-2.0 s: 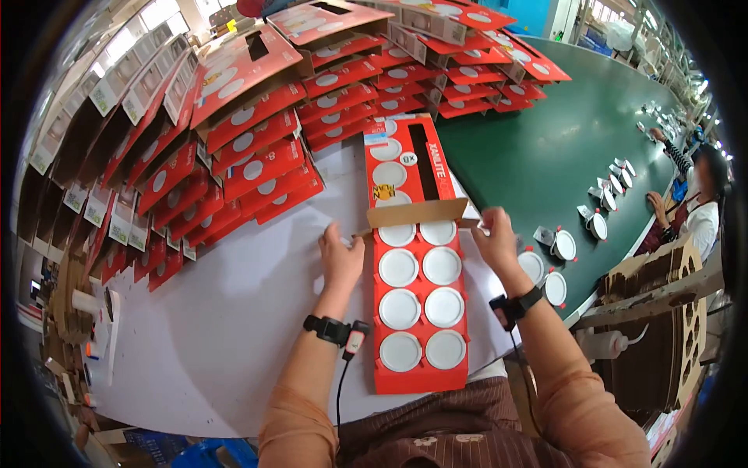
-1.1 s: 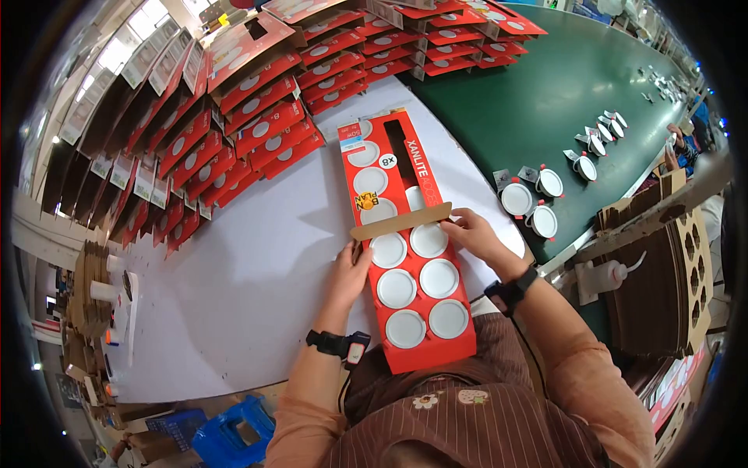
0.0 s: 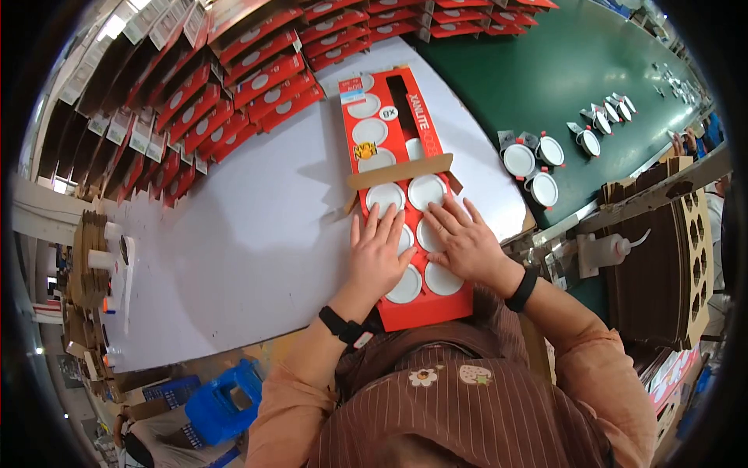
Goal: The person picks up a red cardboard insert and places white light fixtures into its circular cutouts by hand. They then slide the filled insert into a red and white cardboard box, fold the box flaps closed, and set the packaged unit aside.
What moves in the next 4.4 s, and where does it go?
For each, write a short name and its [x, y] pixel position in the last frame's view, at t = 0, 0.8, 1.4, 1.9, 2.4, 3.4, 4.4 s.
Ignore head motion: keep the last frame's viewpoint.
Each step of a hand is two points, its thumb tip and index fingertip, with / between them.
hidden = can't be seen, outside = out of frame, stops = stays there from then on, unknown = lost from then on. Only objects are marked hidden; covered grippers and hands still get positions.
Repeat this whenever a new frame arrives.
red and white cardboard box: [389, 126] [389, 126] [393, 152] [403, 191] [401, 184] [400, 197] [386, 185]
red insert filled with white lights: [417, 243] [410, 245] [410, 245] [410, 245] [424, 289] [421, 296] [385, 288]
left hand: [412, 248]/[400, 212] [378, 236]/[359, 207] [354, 242]/[354, 242] [364, 285]/[362, 270] [381, 281]/[364, 262] [384, 290]/[367, 280] [372, 302]/[380, 300]
right hand: [430, 255]/[430, 211] [464, 219]/[465, 191] [471, 224]/[462, 217] [481, 261]/[473, 246] [457, 263]/[457, 254] [458, 263]/[469, 263] [412, 150]/[412, 141]

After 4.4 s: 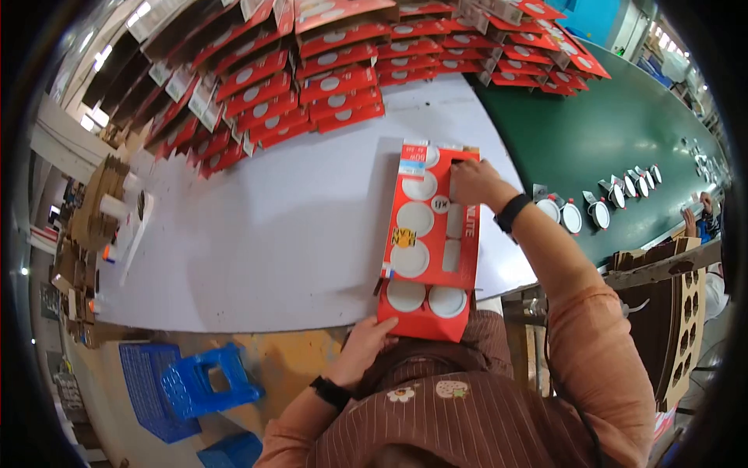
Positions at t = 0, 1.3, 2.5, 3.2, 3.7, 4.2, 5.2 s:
red and white cardboard box: [432, 214] [412, 225] [371, 258] hidden hidden hidden [173, 265]
red insert filled with white lights: [424, 307] [358, 296] hidden hidden hidden hidden hidden
red cardboard insert with empty cutouts: hidden hidden hidden [688, 312] [711, 330] hidden [372, 264]
left hand: [392, 318]/[398, 317] [365, 291]/[362, 279] [317, 302]/[328, 289] unknown
right hand: [458, 187]/[459, 179] [462, 166]/[469, 168] [435, 193]/[439, 192] unknown

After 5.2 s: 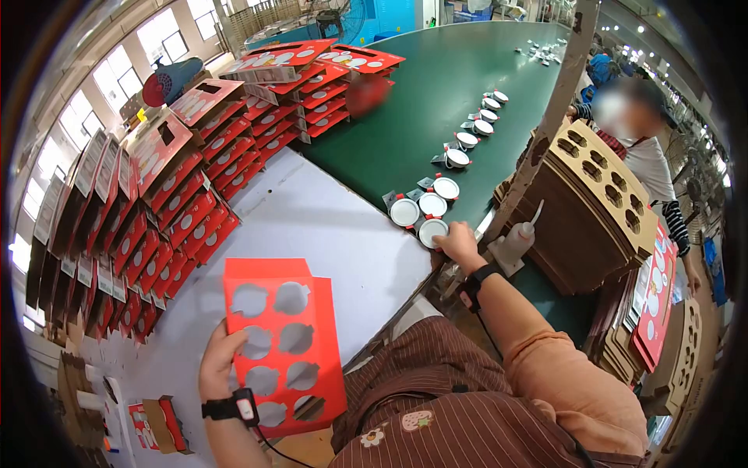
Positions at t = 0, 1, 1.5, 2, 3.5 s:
red cardboard insert with empty cutouts: [283, 345] hidden hidden hidden [316, 322]
white round light fixture: [434, 233] [437, 343] [420, 344] hidden [350, 264]
left hand: [247, 332]/[246, 316] [427, 340]/[426, 290] [408, 347]/[412, 320] [398, 337]/[397, 313] [311, 290]/[313, 291]
right hand: [434, 240]/[448, 231] [454, 330]/[448, 328] [431, 332]/[431, 333] [420, 338]/[422, 329] [361, 257]/[368, 251]

